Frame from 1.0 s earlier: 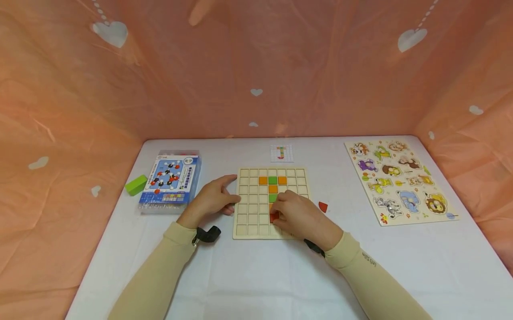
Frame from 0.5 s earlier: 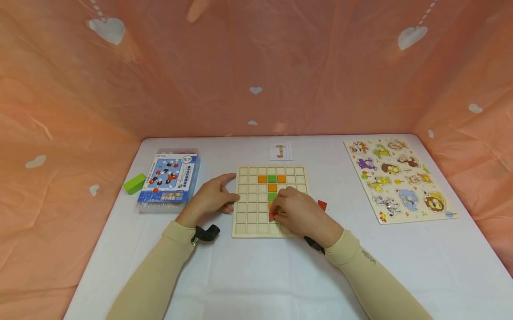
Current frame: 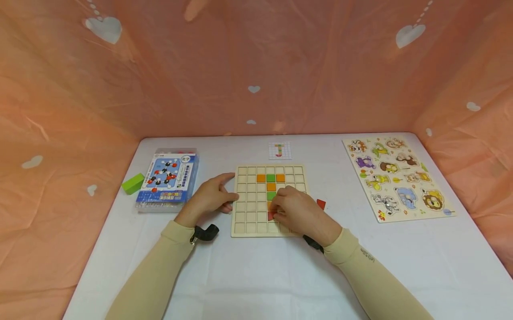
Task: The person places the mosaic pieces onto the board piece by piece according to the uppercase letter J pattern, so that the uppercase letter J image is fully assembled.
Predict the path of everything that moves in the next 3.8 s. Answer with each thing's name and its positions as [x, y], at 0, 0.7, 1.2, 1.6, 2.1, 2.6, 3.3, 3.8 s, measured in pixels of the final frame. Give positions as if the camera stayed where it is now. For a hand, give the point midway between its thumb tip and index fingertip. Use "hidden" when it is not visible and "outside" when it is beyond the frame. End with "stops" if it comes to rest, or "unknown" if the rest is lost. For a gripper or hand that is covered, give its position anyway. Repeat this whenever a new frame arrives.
red quarter-circle mosaic piece: [321, 204] [321, 204] [321, 204] [321, 202] [292, 201] [271, 209] [261, 214] [261, 214]
right hand: [271, 216] [314, 207] [320, 206] [318, 206] [289, 206] [263, 214] [261, 219] [261, 218]

